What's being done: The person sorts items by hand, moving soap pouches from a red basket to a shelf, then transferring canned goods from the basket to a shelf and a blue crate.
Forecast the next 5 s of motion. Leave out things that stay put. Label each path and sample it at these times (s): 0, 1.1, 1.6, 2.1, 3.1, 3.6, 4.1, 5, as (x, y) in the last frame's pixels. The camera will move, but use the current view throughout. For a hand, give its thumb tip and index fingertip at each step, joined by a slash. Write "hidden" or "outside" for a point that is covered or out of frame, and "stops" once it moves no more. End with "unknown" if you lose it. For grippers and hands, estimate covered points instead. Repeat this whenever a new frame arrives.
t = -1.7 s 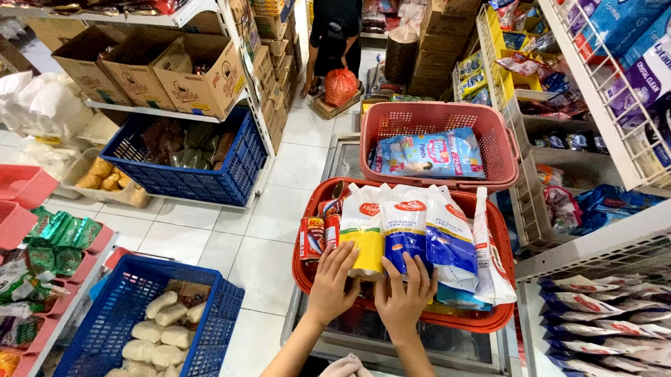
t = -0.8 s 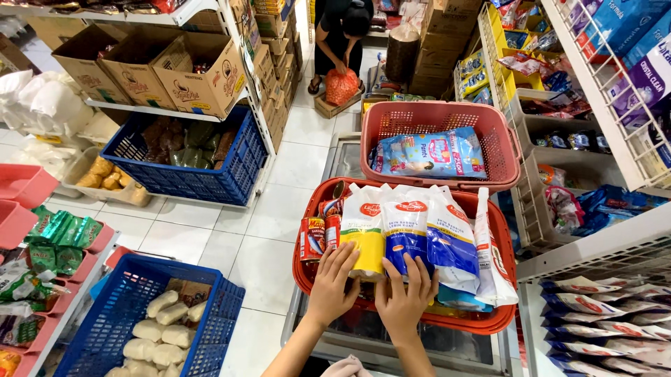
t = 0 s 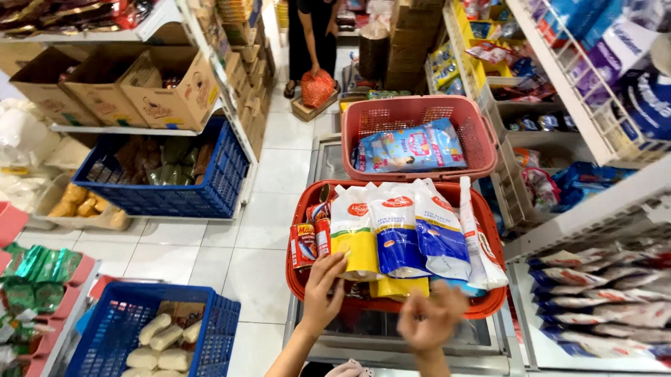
white Lifebuoy pouch with red FIFA print: (477, 241) (511, 281) (449, 323) (499, 324) outside outside outside outside
white and dark blue Lifebuoy pouch: (441, 232) (441, 232) (441, 232) (441, 232) (441, 232) (441, 232) (448, 237) (469, 245)
left hand: (341, 278)/(344, 259) (420, 336)/(439, 284) (415, 297)/(443, 303) (460, 291)/(491, 302) outside outside (457, 231)/(453, 215) (433, 264)/(427, 238)
right hand: (413, 297)/(418, 287) (543, 345)/(543, 328) outside/(418, 332) (547, 337)/(584, 301) outside outside unknown

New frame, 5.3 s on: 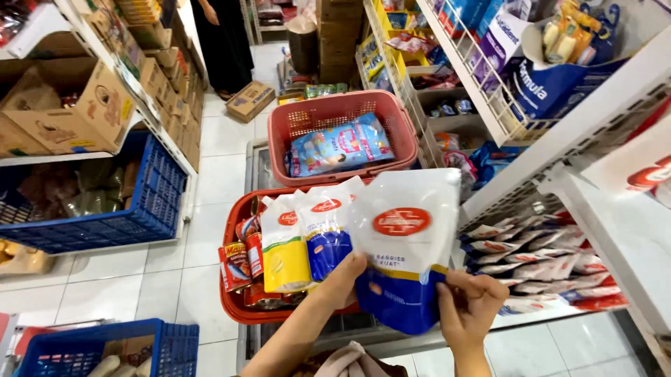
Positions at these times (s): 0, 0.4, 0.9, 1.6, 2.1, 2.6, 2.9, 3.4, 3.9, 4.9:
white and dark blue Lifebuoy pouch: (404, 249) (446, 285) (487, 312) outside outside outside outside stops
white and dark blue Lifebuoy pouch: (327, 232) (327, 232) (327, 232) (327, 232) (327, 232) (327, 232) (327, 232) (327, 232) (327, 232) (345, 270)
left hand: (367, 262)/(380, 253) (410, 271)/(430, 273) (459, 288)/(477, 287) outside/(649, 344) outside (654, 221)/(659, 201) (650, 223)/(662, 201) (496, 261)/(506, 233) (309, 258)/(306, 239) (300, 261)/(351, 262)
right hand: (442, 291)/(471, 283) (424, 311)/(450, 274) (495, 322)/(549, 297) outside outside outside outside outside (369, 266)/(376, 245) (328, 352)/(323, 295)

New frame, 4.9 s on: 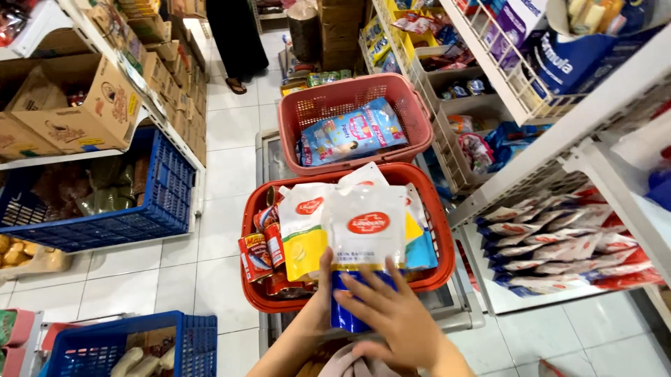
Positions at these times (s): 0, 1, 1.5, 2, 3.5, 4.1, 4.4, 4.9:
white and dark blue Lifebuoy pouch: (365, 257) (513, 293) outside outside hidden hidden hidden outside
white and yellow Lifebuoy pouch: (372, 274) (372, 274) (372, 274) (372, 274) (372, 274) (363, 242) (413, 241) (429, 270)
left hand: (318, 250)/(369, 248) (529, 301)/(523, 246) outside outside (333, 258)/(324, 236) (336, 274)/(336, 265) (375, 283)/(406, 282) (405, 276)/(417, 267)
right hand: (354, 339)/(346, 282) (511, 330)/(539, 298) outside outside (367, 263)/(380, 246) (392, 257)/(391, 257) (447, 270)/(441, 272) (452, 293)/(463, 271)

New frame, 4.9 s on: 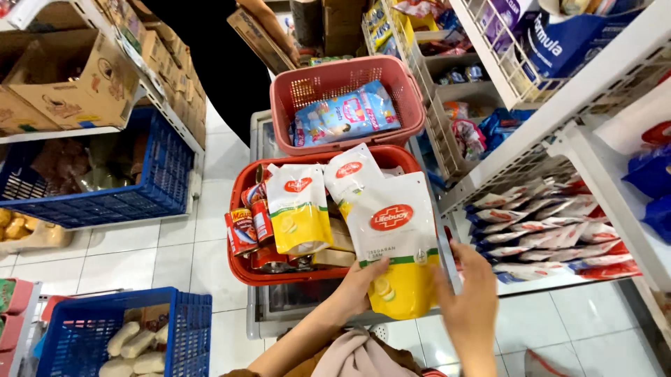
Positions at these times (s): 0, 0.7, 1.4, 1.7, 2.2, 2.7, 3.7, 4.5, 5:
white and yellow Lifebuoy pouch: (396, 248) (404, 260) outside outside outside outside hidden hidden hidden
white and yellow Lifebuoy pouch: (351, 180) (351, 180) (351, 180) (351, 180) (351, 180) (351, 180) (351, 180) (376, 210) (388, 231)
left hand: (384, 260)/(398, 253) (369, 253)/(393, 257) outside/(656, 336) outside outside outside (460, 292)/(477, 273) (332, 229)/(335, 212) (360, 223)/(381, 226)
right hand: (425, 276)/(437, 255) (415, 239)/(433, 200) (529, 357)/(611, 333) outside outside outside (564, 289)/(580, 281) (390, 225)/(392, 226) (408, 234)/(425, 209)

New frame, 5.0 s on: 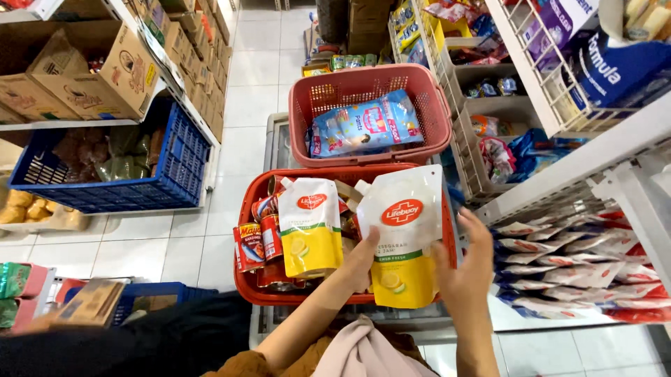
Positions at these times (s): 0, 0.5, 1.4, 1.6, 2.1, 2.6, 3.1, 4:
white and yellow Lifebuoy pouch: (404, 239) (417, 245) (574, 318) outside outside outside outside hidden
left hand: (375, 228)/(397, 233) (375, 228)/(398, 230) (537, 316)/(552, 299) outside outside outside outside (402, 301)/(408, 280)
right hand: (429, 250)/(448, 225) (396, 267)/(398, 219) (470, 334)/(558, 304) (505, 342)/(544, 319) outside outside outside (473, 289)/(479, 271)

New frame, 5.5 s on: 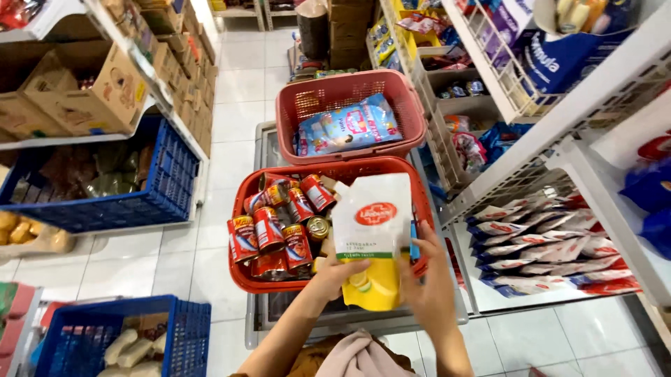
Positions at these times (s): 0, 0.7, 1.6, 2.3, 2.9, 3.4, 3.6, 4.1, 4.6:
white and yellow Lifebuoy pouch: (371, 243) (401, 260) outside outside outside outside outside outside outside
left hand: (365, 266)/(368, 248) (371, 252)/(386, 250) outside outside outside outside outside (614, 280)/(659, 240) (382, 257)/(379, 236)
right hand: (398, 268)/(409, 247) (416, 276)/(430, 240) outside outside outside outside outside outside (465, 261)/(474, 242)

